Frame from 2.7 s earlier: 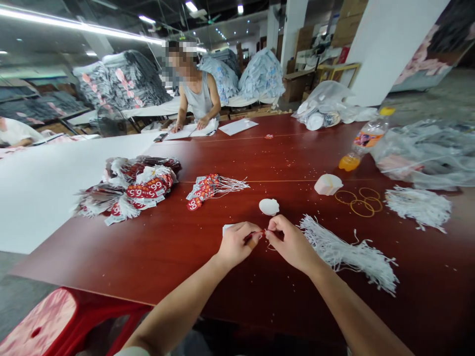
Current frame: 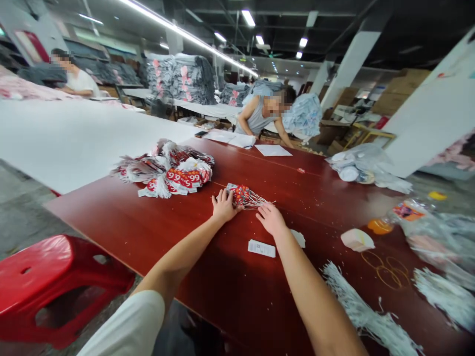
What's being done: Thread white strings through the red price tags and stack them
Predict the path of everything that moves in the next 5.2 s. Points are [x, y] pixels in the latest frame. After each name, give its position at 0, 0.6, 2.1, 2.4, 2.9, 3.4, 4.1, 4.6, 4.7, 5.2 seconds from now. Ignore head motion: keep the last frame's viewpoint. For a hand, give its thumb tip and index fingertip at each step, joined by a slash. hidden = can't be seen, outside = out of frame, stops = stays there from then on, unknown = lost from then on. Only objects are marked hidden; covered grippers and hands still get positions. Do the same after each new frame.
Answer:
red price tag with white back: [298, 238] [298, 238] [293, 274] [287, 293] [288, 292] [290, 288] [238, 230] hidden hidden hidden
white string: hidden hidden [314, 292] [300, 290] [298, 281] [304, 282] [265, 231] hidden hidden hidden
white rectangular label: [261, 248] [261, 248] [261, 248] [269, 251] [276, 251] [285, 263] [236, 226] hidden hidden hidden
left hand: [241, 203]/[233, 190] [263, 211]/[263, 206] [301, 283]/[298, 278] [273, 263]/[272, 253] [283, 251]/[280, 251] [295, 270]/[294, 269] [239, 228]/[244, 226] [246, 202]/[237, 188] [249, 201]/[242, 187] [305, 249]/[304, 242]
right hand: [264, 202]/[261, 201] [326, 281]/[329, 287] [310, 272]/[303, 271] [296, 276]/[294, 278] [297, 270]/[293, 276] [303, 268]/[300, 272] [298, 236]/[297, 230] [301, 246]/[300, 243] [322, 268]/[322, 266] [322, 273]/[321, 272]

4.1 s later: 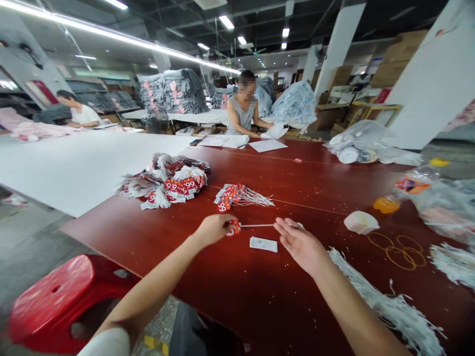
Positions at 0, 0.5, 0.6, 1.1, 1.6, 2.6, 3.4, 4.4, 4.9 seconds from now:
red price tag with white back: [292, 229] [292, 229] [292, 229] [296, 229] [298, 231] [282, 283] [284, 285] [283, 281] [272, 292]
white string: hidden hidden hidden hidden [302, 268] [301, 274] [294, 275] [285, 257] [300, 284]
white rectangular label: [263, 244] [263, 244] [263, 244] [263, 244] [263, 244] [263, 244] [270, 250] [271, 249] [276, 287]
left hand: [233, 226]/[237, 224] [241, 201]/[230, 188] [242, 199]/[234, 187] [302, 239]/[301, 231] [300, 233]/[297, 233] [281, 277]/[281, 258] [282, 253]/[282, 251] [280, 253]/[281, 251] [280, 291]/[284, 286]
right hand: [288, 226]/[287, 220] [296, 236]/[295, 233] [319, 255]/[320, 253] [321, 260]/[320, 259] [301, 269]/[297, 269] [293, 258]/[295, 262] [291, 258]/[294, 270] [288, 253]/[292, 265] [333, 256]/[323, 261]

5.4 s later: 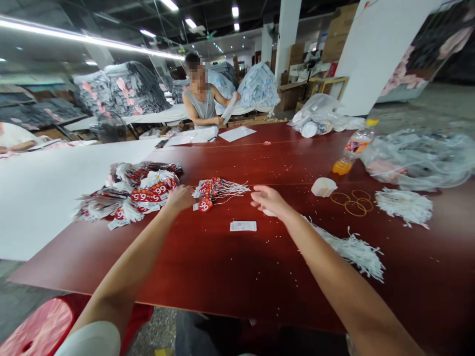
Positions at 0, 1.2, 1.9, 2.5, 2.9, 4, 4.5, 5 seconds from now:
red price tag with white back: [268, 212] [264, 226] [262, 231] [262, 237] [265, 245] [262, 255] [228, 229] [200, 208]
white string: hidden [272, 226] [276, 228] [267, 231] [267, 235] [269, 243] [277, 251] hidden
white rectangular label: [243, 225] [243, 225] [243, 225] [243, 225] [243, 225] [258, 234] [265, 258] hidden
left hand: [205, 198]/[199, 197] [262, 226]/[263, 225] [260, 228]/[260, 227] [260, 235]/[262, 231] [260, 243]/[260, 243] [261, 234]/[261, 233] [267, 271]/[269, 261] [205, 201]/[199, 197]
right hand: [256, 200]/[255, 195] [275, 226]/[274, 224] [276, 226]/[277, 222] [270, 230]/[271, 228] [268, 233]/[267, 239] [267, 231]/[267, 239] [285, 239]/[282, 248] [252, 200]/[251, 191]

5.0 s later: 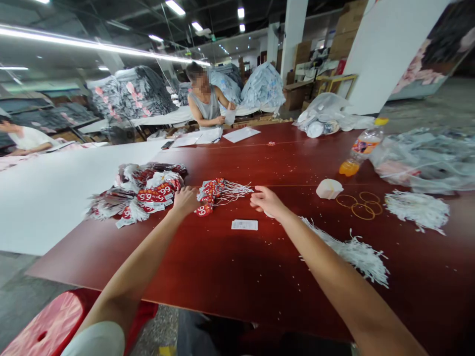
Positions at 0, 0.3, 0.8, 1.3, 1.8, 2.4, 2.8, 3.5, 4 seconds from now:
red price tag with white back: [273, 210] [272, 210] [277, 211] [266, 228] [268, 238] [258, 242] [263, 245] [262, 264] [262, 261]
white string: hidden hidden [276, 232] [272, 227] [268, 229] [264, 236] [273, 250] [274, 258] [268, 244]
white rectangular label: [244, 224] [244, 224] [244, 224] [244, 224] [244, 224] [244, 224] [244, 224] [248, 227] [250, 235]
left hand: [208, 202]/[202, 197] [269, 218]/[269, 211] [276, 209]/[273, 210] [262, 228]/[265, 227] [264, 230]/[262, 230] [259, 238]/[258, 236] [260, 246]/[259, 247] [247, 223]/[248, 224] [257, 235]/[257, 233]
right hand: [254, 201]/[253, 192] [308, 253]/[307, 254] [277, 231]/[274, 230] [271, 226]/[274, 222] [270, 225]/[273, 235] [267, 235]/[267, 235] [268, 236]/[266, 237] [264, 237]/[263, 239] [264, 234]/[264, 242]

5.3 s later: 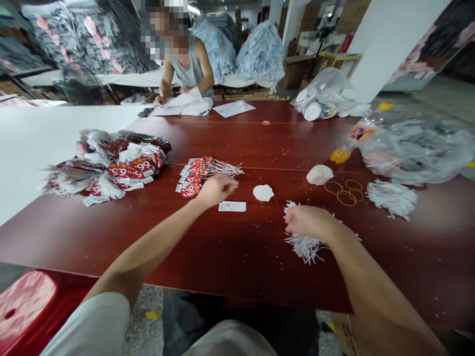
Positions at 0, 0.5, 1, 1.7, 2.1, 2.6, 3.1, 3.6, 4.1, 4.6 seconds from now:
red price tag with white back: [263, 193] [268, 193] [252, 213] [243, 230] [243, 230] [245, 228] [221, 220] hidden hidden hidden
white string: hidden [264, 226] [258, 210] [261, 231] [259, 235] [257, 223] [242, 208] hidden hidden hidden
white rectangular label: [232, 207] [232, 207] [232, 207] [241, 208] [244, 206] [248, 216] [226, 219] hidden hidden hidden
red price tag with white back: hidden hidden [265, 193] [265, 193] [265, 193] [265, 193] [265, 193] [265, 193] [266, 190] [253, 210]
white string: hidden hidden hidden hidden hidden hidden hidden hidden [269, 230] [260, 208]
left hand: [235, 186]/[238, 186] [271, 190]/[267, 192] [251, 212]/[252, 209] [245, 224]/[243, 211] [239, 203]/[239, 203] [249, 218]/[251, 215] [221, 217]/[227, 216] [240, 189]/[243, 187] [266, 192]/[264, 192] [251, 209]/[253, 207]
right hand: [289, 226]/[289, 224] [265, 229]/[266, 231] [262, 212]/[261, 207] [257, 216]/[257, 218] [254, 218]/[254, 223] [255, 214]/[256, 218] [264, 189]/[260, 187] [285, 218]/[286, 216] [268, 230]/[268, 232] [263, 208]/[265, 207]

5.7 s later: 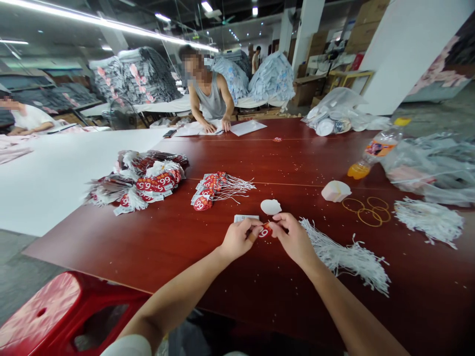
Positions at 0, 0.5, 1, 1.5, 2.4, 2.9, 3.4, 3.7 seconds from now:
red price tag with white back: [264, 230] [263, 240] [263, 239] [264, 242] hidden hidden hidden hidden
white string: [269, 225] [267, 234] [268, 227] [272, 236] hidden hidden hidden hidden
white rectangular label: [246, 219] [253, 220] [258, 220] [262, 231] hidden hidden hidden hidden
left hand: [259, 230]/[260, 226] [254, 230]/[254, 224] [256, 219]/[257, 218] [262, 232]/[264, 230] [212, 200]/[203, 190] [217, 184]/[205, 174] [276, 216]/[275, 202] [285, 224]/[283, 206]
right hand: [271, 224]/[272, 221] [267, 232]/[267, 234] [269, 228]/[268, 233] [271, 228]/[268, 230] [230, 188]/[227, 192] [281, 208]/[281, 209] [300, 236]/[301, 238] [300, 241]/[300, 241]

